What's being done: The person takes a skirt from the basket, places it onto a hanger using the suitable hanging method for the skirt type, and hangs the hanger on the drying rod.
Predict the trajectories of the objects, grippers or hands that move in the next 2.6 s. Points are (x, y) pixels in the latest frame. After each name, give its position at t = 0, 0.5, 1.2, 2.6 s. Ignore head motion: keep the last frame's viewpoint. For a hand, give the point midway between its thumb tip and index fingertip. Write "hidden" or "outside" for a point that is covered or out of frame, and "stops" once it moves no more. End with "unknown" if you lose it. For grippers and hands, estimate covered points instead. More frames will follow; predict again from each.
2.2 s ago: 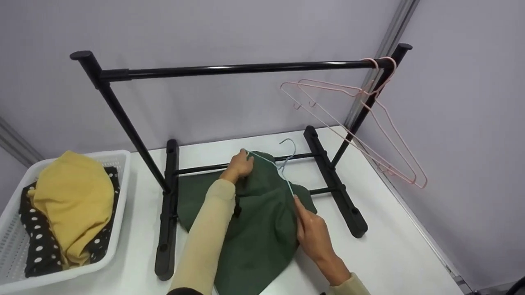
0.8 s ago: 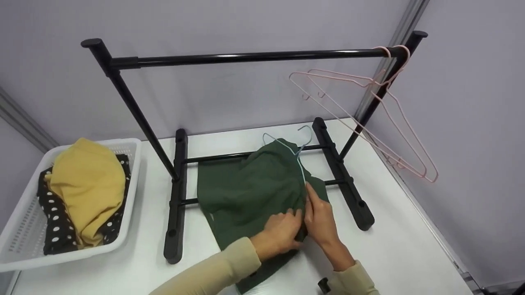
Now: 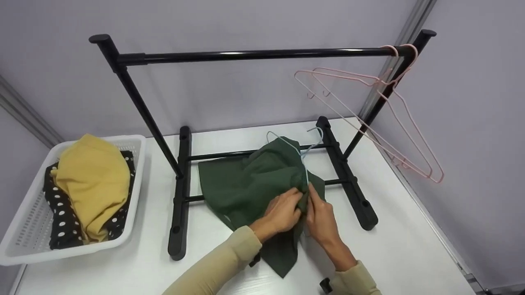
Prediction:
dark green skirt: (262, 187) (265, 185) (274, 203) (279, 207)
light blue hanger: (302, 158) (297, 157) (289, 160) (301, 165)
left hand: (303, 202) (297, 210) (254, 157) unknown

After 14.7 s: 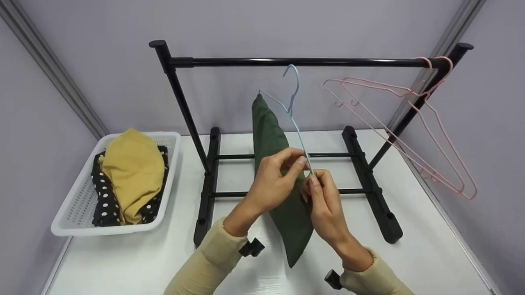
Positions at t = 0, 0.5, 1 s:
dark green skirt: (283, 205) (294, 188) hidden
left hand: (307, 157) (296, 145) unknown

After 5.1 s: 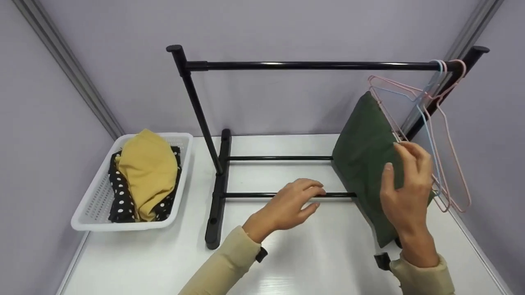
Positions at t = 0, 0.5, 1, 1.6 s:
left hand: (323, 198) (270, 183) (198, 168) (157, 164)
right hand: (390, 152) (278, 174) (222, 175) (178, 181)

